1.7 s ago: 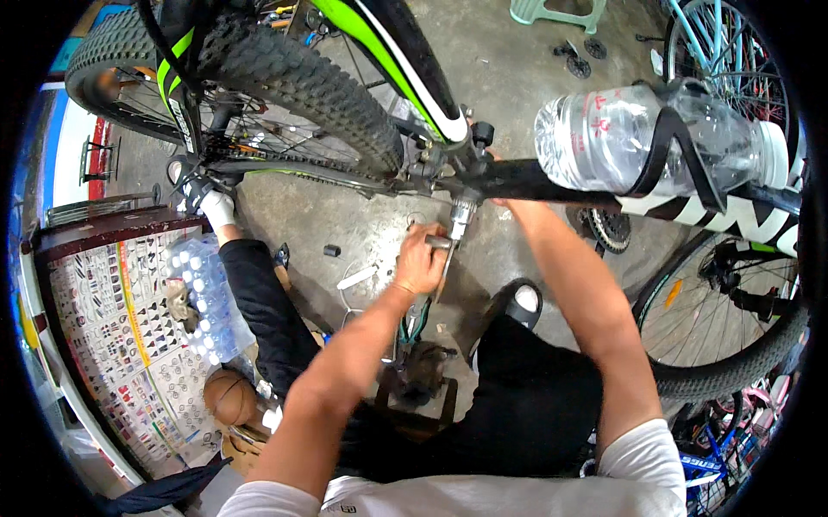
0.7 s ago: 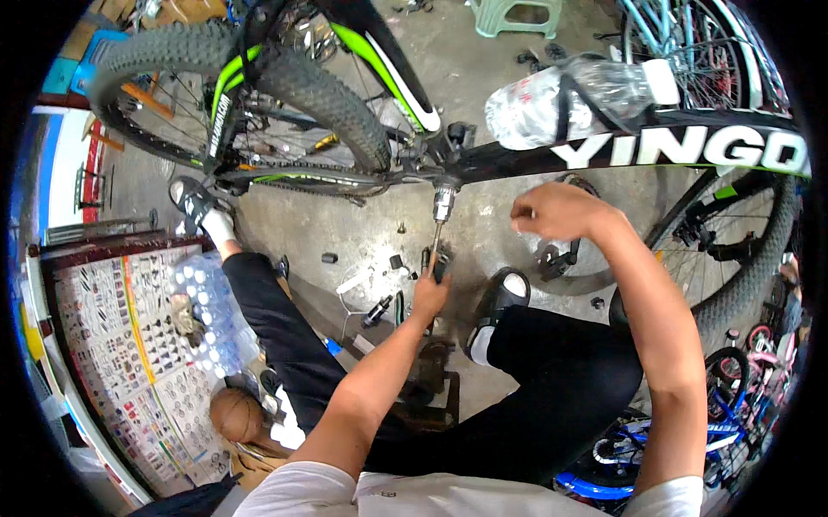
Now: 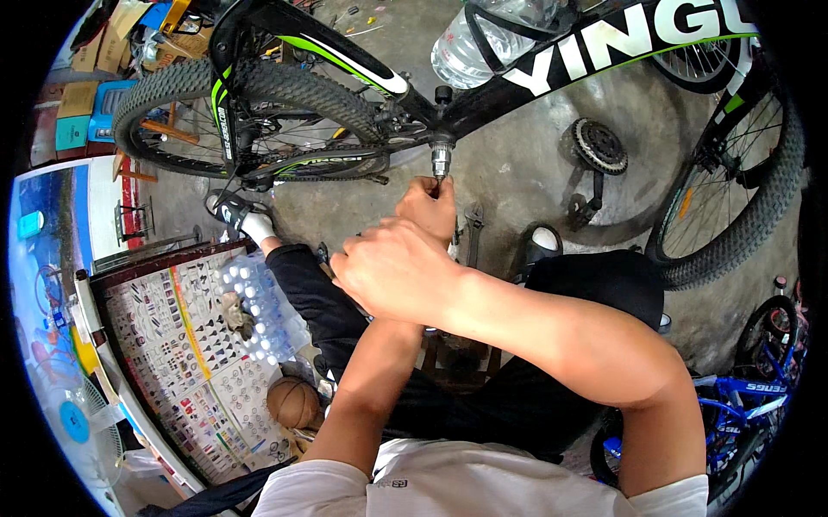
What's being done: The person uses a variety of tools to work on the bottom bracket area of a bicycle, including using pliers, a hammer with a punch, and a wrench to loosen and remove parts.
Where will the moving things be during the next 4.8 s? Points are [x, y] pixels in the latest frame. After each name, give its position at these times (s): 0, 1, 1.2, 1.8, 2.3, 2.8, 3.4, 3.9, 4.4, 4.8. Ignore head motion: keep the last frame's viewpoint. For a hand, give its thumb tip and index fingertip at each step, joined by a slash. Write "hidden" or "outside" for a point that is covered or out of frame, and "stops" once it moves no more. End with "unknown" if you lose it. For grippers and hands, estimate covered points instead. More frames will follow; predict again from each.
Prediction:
long threaded metal rod: [439, 187] [436, 189] [435, 189] [437, 188] [438, 204] [437, 181] [438, 194] [438, 190] [441, 191] [442, 208]
left hand: [446, 179]/[434, 187] [441, 183]/[430, 186] [439, 181]/[434, 186] [432, 179]/[430, 190] [427, 176]/[449, 183] [448, 165]/[443, 179] [445, 188]/[426, 194] [436, 194]/[434, 202] [441, 194]/[456, 203] [427, 199]/[454, 210]
right hand: [353, 278]/[358, 268] [353, 284]/[361, 284] [354, 284]/[361, 283] [364, 284]/[370, 280] [367, 288]/[372, 285] [361, 280]/[326, 237] [365, 285]/[376, 282] [394, 284]/[412, 277] [482, 131]/[477, 110] [458, 119]/[459, 113]

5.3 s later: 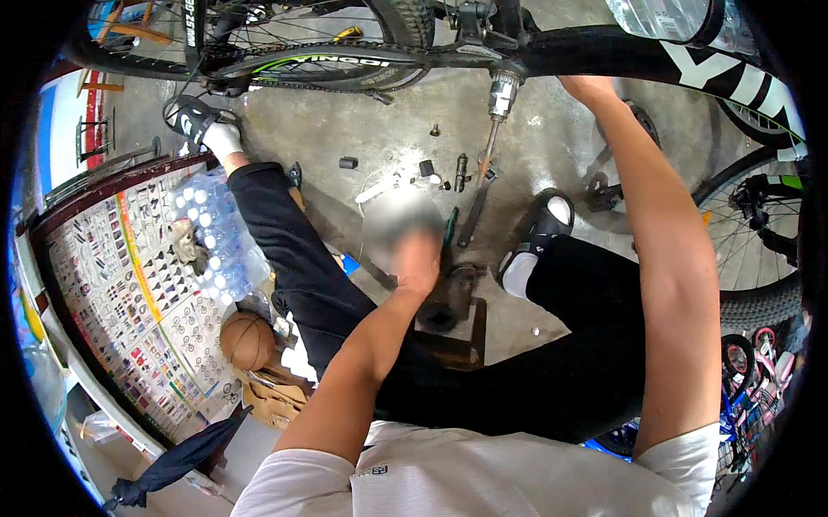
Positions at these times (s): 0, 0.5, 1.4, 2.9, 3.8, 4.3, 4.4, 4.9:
green-handled pliers: [449, 230] [448, 220] [473, 137] [502, 119] [519, 93] [511, 83] [508, 91] [508, 101]
long threaded metal rod: [488, 153] [488, 153] [488, 153] [472, 159] [478, 167] stops
black crank arm with pedal: hidden hidden [518, 20] [508, 21] [521, 16] [526, 3] [529, 1] outside
left hand: [434, 251]/[428, 243] [440, 245]/[442, 239] [383, 164]/[416, 128] [419, 159]/[403, 141] [437, 168]/[429, 146] stops
right hand: [550, 61]/[555, 46] [538, 67]/[537, 51] [539, 67]/[535, 51] [472, 79]/[461, 71] outside/[453, 14] outside outside outside

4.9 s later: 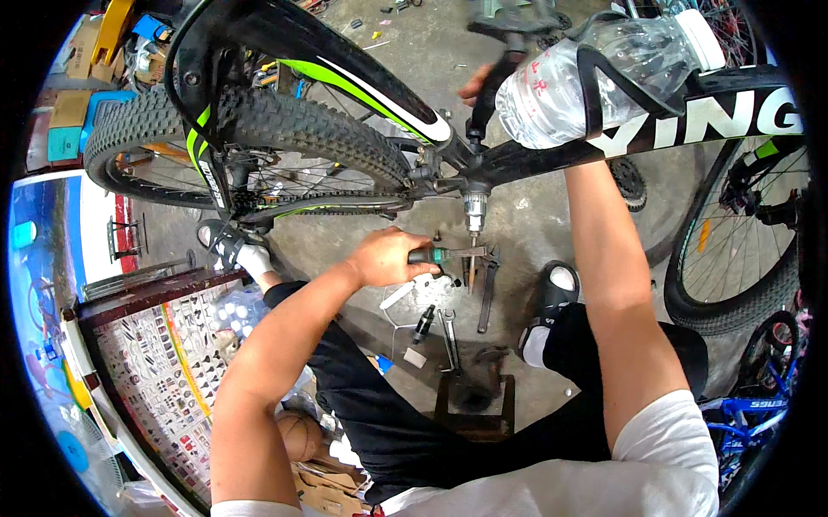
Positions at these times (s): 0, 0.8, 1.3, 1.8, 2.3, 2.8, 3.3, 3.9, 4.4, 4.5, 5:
green-handled pliers: [442, 255] [442, 254] [432, 287] [466, 315] hidden hidden hidden hidden [477, 308] [475, 306] [408, 275]
black crank arm with pedal: [495, 78] [481, 127] [476, 140] [451, 217] stops
left hand: [436, 273]/[425, 256] [435, 274]/[424, 254] [425, 305]/[439, 277] [462, 303]/[454, 300] [474, 263]/[483, 278] [471, 259]/[480, 271] [478, 261]/[471, 278] [465, 263]/[476, 273] [480, 337]/[459, 317] [475, 333]/[458, 313] [393, 306]/[389, 277]
right hand: [487, 85]/[455, 76] [496, 129]/[475, 129] [486, 140]/[482, 130] [542, 206]/[546, 198] [512, 166]/[511, 151] [500, 147]/[500, 145] [466, 136]/[456, 139] [477, 152]/[457, 135] [478, 145]/[461, 129] [477, 151]/[458, 134] [474, 152]/[455, 137]

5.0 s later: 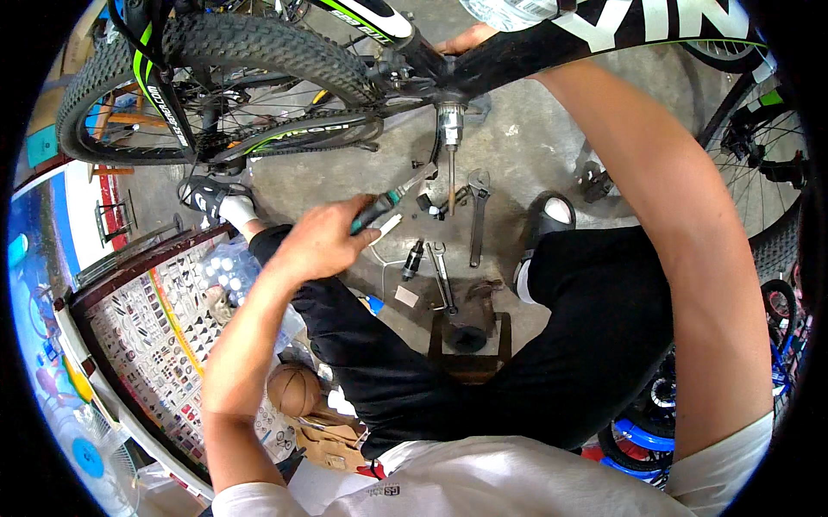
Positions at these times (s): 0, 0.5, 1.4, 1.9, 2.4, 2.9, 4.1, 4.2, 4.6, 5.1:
green-handled pliers: [387, 202] [409, 175] [420, 172] [422, 173] stops
black crank arm with pedal: [436, 140] [436, 140] [436, 140] [436, 140] [432, 150] [503, 79] [513, 100] [527, 101] [534, 102] [476, 86]
left hand: [373, 236]/[368, 206] [371, 205]/[358, 185] [380, 199]/[353, 183] [386, 196]/[359, 181] [387, 199]/[360, 189] [389, 199]/[366, 191] [389, 201]/[363, 192] [387, 202]/[364, 192] [389, 201]/[365, 192] [383, 198]/[362, 191]
right hand: [454, 71]/[433, 58] [449, 58]/[428, 51] [449, 62]/[434, 59] [473, 159]/[468, 146] [434, 155]/[429, 155] [490, 74]/[492, 60] [491, 84]/[482, 62] [500, 74]/[490, 52] [504, 72]/[494, 52] [481, 77]/[471, 61]

